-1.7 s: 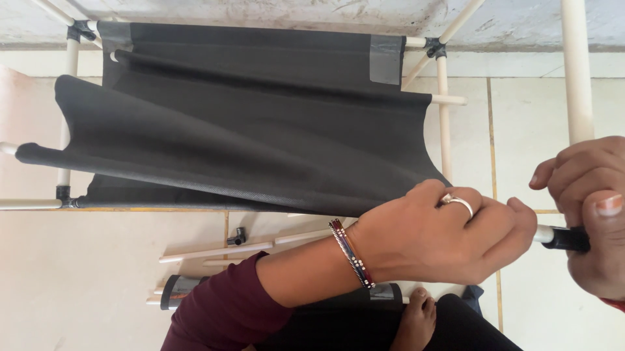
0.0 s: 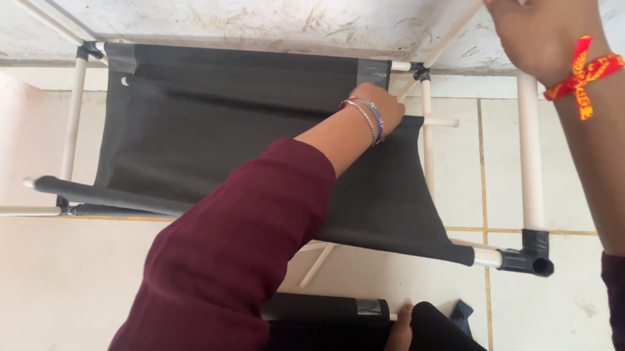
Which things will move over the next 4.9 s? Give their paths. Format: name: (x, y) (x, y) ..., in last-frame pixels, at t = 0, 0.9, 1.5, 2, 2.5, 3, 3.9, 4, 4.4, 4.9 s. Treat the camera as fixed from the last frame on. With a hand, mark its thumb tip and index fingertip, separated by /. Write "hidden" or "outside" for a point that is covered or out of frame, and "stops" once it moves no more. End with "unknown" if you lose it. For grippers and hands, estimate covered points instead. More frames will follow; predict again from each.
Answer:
black fabric shelf panel with white rods: (254, 161) (217, 94) (214, 76) (237, 74) (284, 93) (284, 93) (278, 87) (276, 86) (277, 96) (286, 86)
left hand: (387, 129)/(388, 117) (423, 307)/(427, 304) (423, 299)/(427, 299) (419, 293)/(423, 295) (220, 160)/(214, 163) (127, 243)/(117, 242) (49, 174)/(55, 159) (49, 176)/(52, 158) (52, 184)/(47, 162) (7, 177)/(29, 169)

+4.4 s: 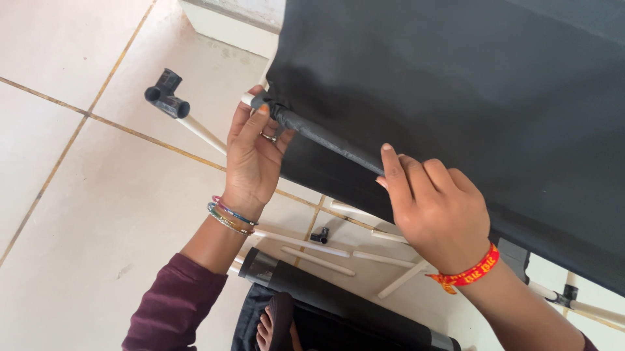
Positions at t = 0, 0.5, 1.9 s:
black fabric shelf panel with white rods: (467, 102) (478, 97) (478, 104)
left hand: (259, 108)/(257, 88) (232, 89)/(247, 88) (221, 92)/(236, 71)
right hand: (378, 174)/(388, 145) (486, 236)/(502, 180) unknown

